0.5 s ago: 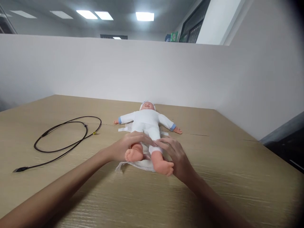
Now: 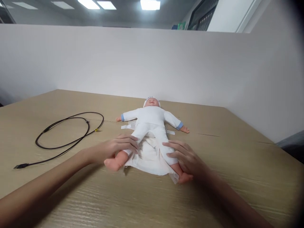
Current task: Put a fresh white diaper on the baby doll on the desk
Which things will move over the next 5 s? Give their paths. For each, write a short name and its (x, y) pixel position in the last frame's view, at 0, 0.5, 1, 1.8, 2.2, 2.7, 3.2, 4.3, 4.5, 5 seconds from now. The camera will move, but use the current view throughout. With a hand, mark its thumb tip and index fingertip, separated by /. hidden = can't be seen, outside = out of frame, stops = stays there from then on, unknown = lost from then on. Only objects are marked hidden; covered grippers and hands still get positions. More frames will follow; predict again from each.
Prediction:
baby doll in white outfit: (151, 120) (150, 121) (151, 127) stops
white diaper with orange print: (149, 156) (149, 156) (148, 155) (151, 177) (152, 143) (152, 140) (151, 139) (149, 148) stops
left hand: (125, 164)/(139, 156) (125, 158)/(141, 155) (133, 168)/(141, 156) (137, 172)/(135, 174) (143, 127)/(142, 132) (148, 116)/(138, 124) (148, 117)/(138, 124) (171, 132)/(168, 129) (171, 140)/(168, 133) (170, 141)/(165, 136)
right hand: (176, 154)/(170, 158) (176, 156)/(169, 158) (163, 170)/(157, 156) (175, 187)/(167, 186) (166, 134)/(164, 138) (164, 125)/(161, 127) (172, 129)/(173, 124) (173, 143)/(182, 150) (178, 138)/(186, 147) (169, 130)/(171, 139)

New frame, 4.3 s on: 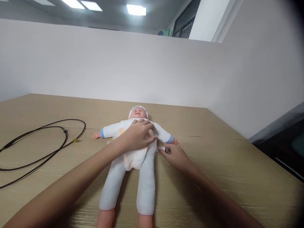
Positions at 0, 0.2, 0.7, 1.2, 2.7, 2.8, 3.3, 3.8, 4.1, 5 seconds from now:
left hand: (155, 137)/(153, 134) (156, 146)/(153, 138) (155, 147)/(151, 141) (157, 146)/(152, 140) (157, 146)/(150, 140) (157, 146)/(150, 140) (154, 144)/(150, 140) (153, 143)/(150, 140) (149, 138)/(149, 140) (148, 136)/(153, 135)
right hand: (159, 148)/(168, 154) (163, 142)/(171, 151) (154, 135)/(156, 144) (153, 137)/(154, 144) (155, 135)/(159, 144) (154, 136)/(159, 144) (153, 136)/(157, 144) (152, 136)/(155, 144) (152, 135)/(155, 144) (150, 135)/(152, 142)

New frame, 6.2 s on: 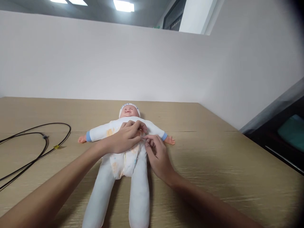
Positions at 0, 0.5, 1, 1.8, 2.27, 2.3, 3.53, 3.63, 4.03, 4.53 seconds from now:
white diaper with orange print: (124, 159) (125, 158) (127, 151) (127, 148) (127, 147) (127, 146) (121, 153) (121, 153) stops
left hand: (140, 135)/(145, 133) (140, 134)/(146, 133) (113, 136)/(115, 131) (106, 132)/(107, 136) (102, 130)/(101, 131) (101, 131)/(100, 131) (91, 135)/(87, 147) (90, 135)/(87, 147) (99, 130)/(99, 142) (115, 127)/(108, 138)
right hand: (147, 143)/(143, 139) (147, 146)/(137, 138) (156, 140)/(151, 142) (152, 140)/(148, 142) (148, 141)/(146, 145) (148, 141)/(145, 145) (96, 144)/(108, 148) (100, 141)/(103, 146) (118, 134)/(109, 129) (118, 135)/(107, 125)

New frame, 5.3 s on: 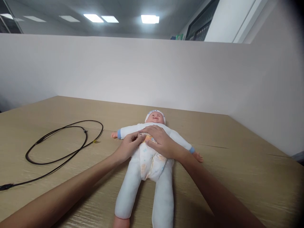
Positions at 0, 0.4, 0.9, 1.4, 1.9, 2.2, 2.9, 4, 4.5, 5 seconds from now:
left hand: (147, 133)/(140, 142) (149, 133)/(139, 142) (143, 135)/(138, 141) (147, 134)/(140, 142) (147, 134)/(140, 141) (146, 136)/(143, 139) (147, 136)/(145, 139) (140, 136)/(136, 143) (141, 139)/(137, 145) (138, 133)/(135, 140)
right hand: (146, 140)/(138, 134) (146, 140)/(140, 134) (146, 140)/(140, 134) (145, 140)/(139, 134) (144, 140)/(139, 135) (145, 138)/(139, 135) (146, 136)/(140, 135) (170, 139)/(170, 137) (167, 140)/(169, 146) (172, 139)/(171, 143)

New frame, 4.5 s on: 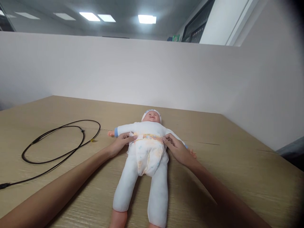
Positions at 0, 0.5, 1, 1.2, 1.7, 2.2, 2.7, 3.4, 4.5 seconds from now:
left hand: (138, 136)/(134, 143) (135, 131)/(132, 138) (134, 131)/(132, 138) (134, 130)/(132, 137) (127, 148)/(131, 146) (134, 174)/(133, 176) (145, 165)/(137, 168) (145, 168)/(137, 171) (144, 167)/(137, 157)
right hand: (162, 137)/(164, 143) (167, 136)/(167, 140) (167, 138)/(167, 138) (169, 139)/(170, 139) (173, 150)/(172, 151) (153, 199)/(148, 201) (152, 176)/(155, 179) (154, 175)/(156, 168) (157, 169)/(162, 165)

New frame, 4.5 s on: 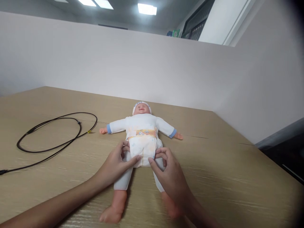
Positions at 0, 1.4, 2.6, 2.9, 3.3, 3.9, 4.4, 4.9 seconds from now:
left hand: (139, 155)/(133, 146) (135, 163)/(132, 154) (136, 161)/(131, 154) (135, 163)/(132, 156) (139, 156)/(136, 152) (136, 154)/(135, 153) (136, 154)/(138, 151) (136, 153)/(138, 147)
right hand: (151, 157)/(156, 154) (149, 157)/(152, 163) (148, 156)/(154, 163) (148, 157)/(152, 162) (149, 156)/(153, 162) (151, 153)/(155, 161) (148, 155)/(149, 162) (147, 160)/(151, 166)

